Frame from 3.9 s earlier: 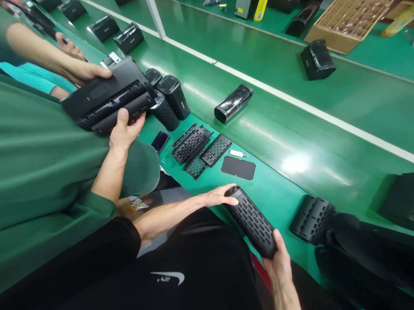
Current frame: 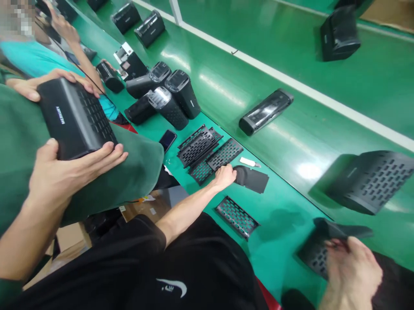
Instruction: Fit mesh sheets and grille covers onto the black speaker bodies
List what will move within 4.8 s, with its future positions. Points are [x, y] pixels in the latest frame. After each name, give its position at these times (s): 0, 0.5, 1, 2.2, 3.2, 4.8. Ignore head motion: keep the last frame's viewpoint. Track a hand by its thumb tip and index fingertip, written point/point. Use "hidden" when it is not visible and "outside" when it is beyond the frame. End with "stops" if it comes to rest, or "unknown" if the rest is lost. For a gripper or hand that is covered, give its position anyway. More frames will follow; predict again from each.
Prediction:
black perforated grille cover: [237, 217] [237, 217] [237, 217] [252, 218] [260, 225] [258, 214]
black mesh sheet: [343, 231] [258, 226] [251, 230] [251, 223] [258, 232] [258, 217]
right hand: [342, 232]/[341, 232] [271, 234]/[270, 226] [269, 237]/[269, 237] [272, 230]/[276, 227] [278, 235]/[287, 231] [281, 223]/[285, 225]

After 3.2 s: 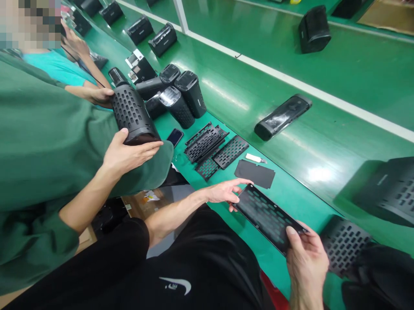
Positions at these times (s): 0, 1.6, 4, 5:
black perforated grille cover: [268, 219] [266, 210] [266, 201] [271, 208]
black mesh sheet: [268, 220] [267, 210] [269, 201] [274, 207]
left hand: [124, 139]/[160, 145] [247, 189]/[253, 188] [247, 194]/[255, 184] [256, 198]/[257, 188]
right hand: [289, 226]/[297, 223] [291, 215]/[295, 218] [263, 222]/[262, 213] [300, 216]/[300, 215]

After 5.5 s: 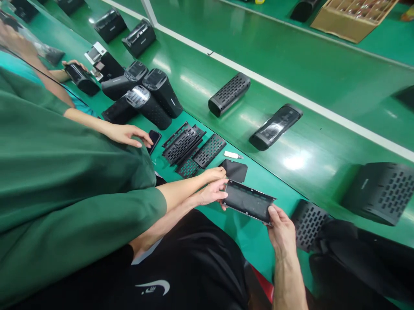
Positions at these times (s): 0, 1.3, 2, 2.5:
black perforated grille cover: [248, 201] [251, 205] [245, 209] [237, 201]
black mesh sheet: [248, 201] [251, 205] [245, 209] [237, 201]
right hand: [269, 206]/[269, 205] [278, 212]/[275, 208] [260, 205]/[262, 196] [245, 202]/[261, 194]

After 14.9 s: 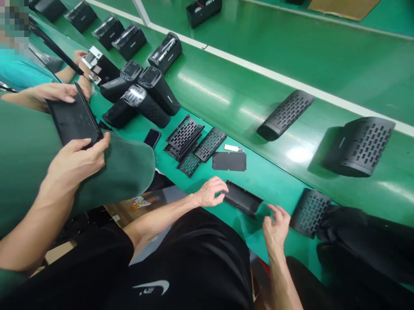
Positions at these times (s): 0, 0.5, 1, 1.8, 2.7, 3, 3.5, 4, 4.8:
black perforated grille cover: hidden [247, 206] [250, 214] [250, 215] [252, 216] [252, 216] [251, 214] [250, 213] [244, 207]
black mesh sheet: hidden [247, 206] [250, 214] [251, 215] [253, 216] [252, 216] [251, 214] [251, 213] [243, 207]
right hand: [264, 212]/[265, 204] [267, 203]/[269, 202] [273, 218]/[275, 211] [272, 220]/[278, 213] [273, 220]/[278, 215] [273, 220]/[278, 214] [273, 218]/[277, 213] [271, 218]/[276, 212] [266, 208]/[268, 208]

